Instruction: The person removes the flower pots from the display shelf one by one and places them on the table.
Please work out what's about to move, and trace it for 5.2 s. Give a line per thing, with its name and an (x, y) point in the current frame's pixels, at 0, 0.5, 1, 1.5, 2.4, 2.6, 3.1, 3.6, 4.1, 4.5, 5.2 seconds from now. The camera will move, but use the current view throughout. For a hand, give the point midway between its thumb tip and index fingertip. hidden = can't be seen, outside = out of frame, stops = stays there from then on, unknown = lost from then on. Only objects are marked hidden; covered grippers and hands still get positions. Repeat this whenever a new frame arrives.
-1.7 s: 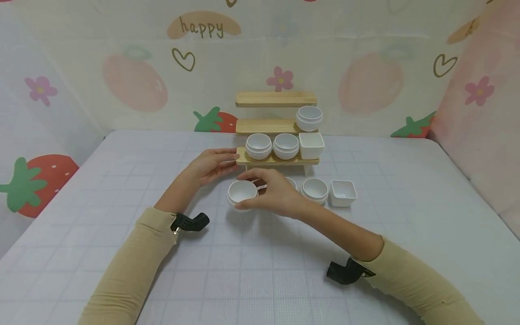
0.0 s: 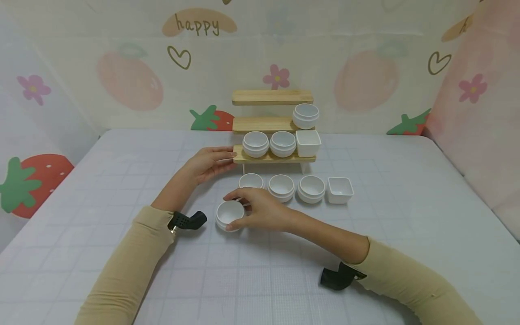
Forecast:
right hand: (225, 210) (226, 210) (230, 202) (234, 197) (249, 176) (256, 166) (277, 144) (292, 130) (303, 122) (306, 120) (311, 116)

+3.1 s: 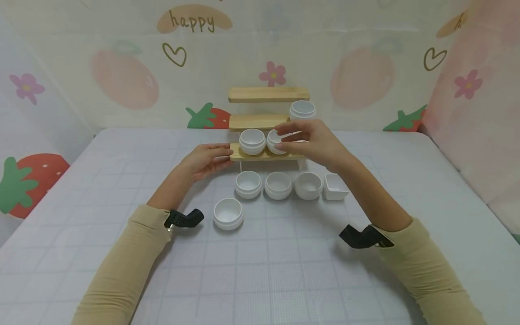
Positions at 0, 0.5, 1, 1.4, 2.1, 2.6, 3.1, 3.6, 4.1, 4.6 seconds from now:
right hand: (273, 141) (288, 127) (300, 119) (303, 117) (307, 113) (307, 107) (304, 107) (298, 109) (294, 112) (294, 112)

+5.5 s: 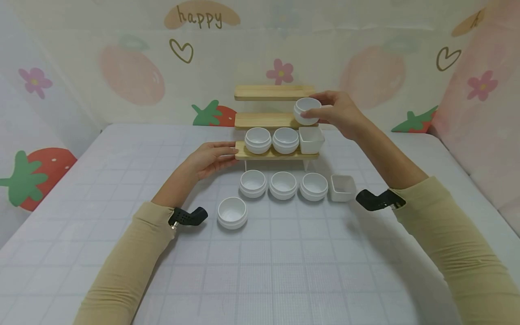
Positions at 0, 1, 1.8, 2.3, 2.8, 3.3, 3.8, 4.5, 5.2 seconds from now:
round white flower pot: (307, 111) (302, 119) (301, 128) (300, 134) (299, 142) (293, 154) (289, 166) (285, 180) (280, 189)
right hand: (298, 111) (294, 118) (293, 127) (291, 133) (290, 141) (286, 153) (282, 163) (278, 178) (274, 185)

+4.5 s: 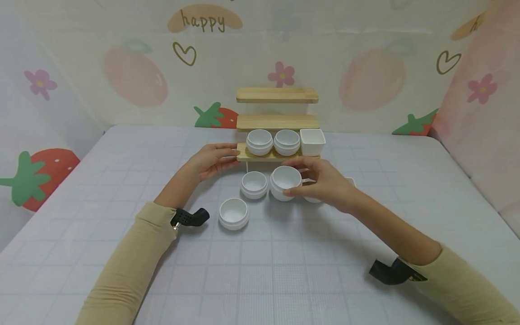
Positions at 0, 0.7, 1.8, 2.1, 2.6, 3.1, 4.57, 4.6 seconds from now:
round white flower pot: (286, 181) (281, 190) (274, 205) (272, 209) (271, 212) stops
right hand: (279, 179) (275, 186) (268, 201) (266, 204) (265, 208) (264, 210) (267, 206) (267, 205)

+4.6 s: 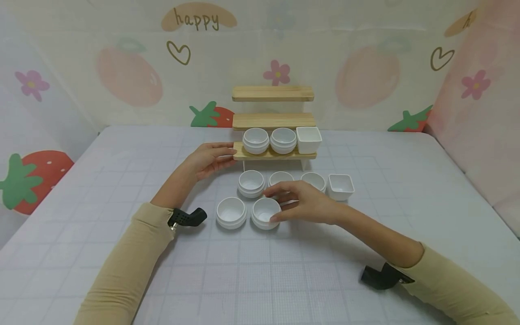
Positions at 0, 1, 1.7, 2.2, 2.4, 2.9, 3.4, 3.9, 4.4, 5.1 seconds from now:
right hand: (264, 204) (270, 196) (273, 182) (271, 169) (270, 164) (267, 155) (263, 148) (260, 144) (261, 137) (258, 132)

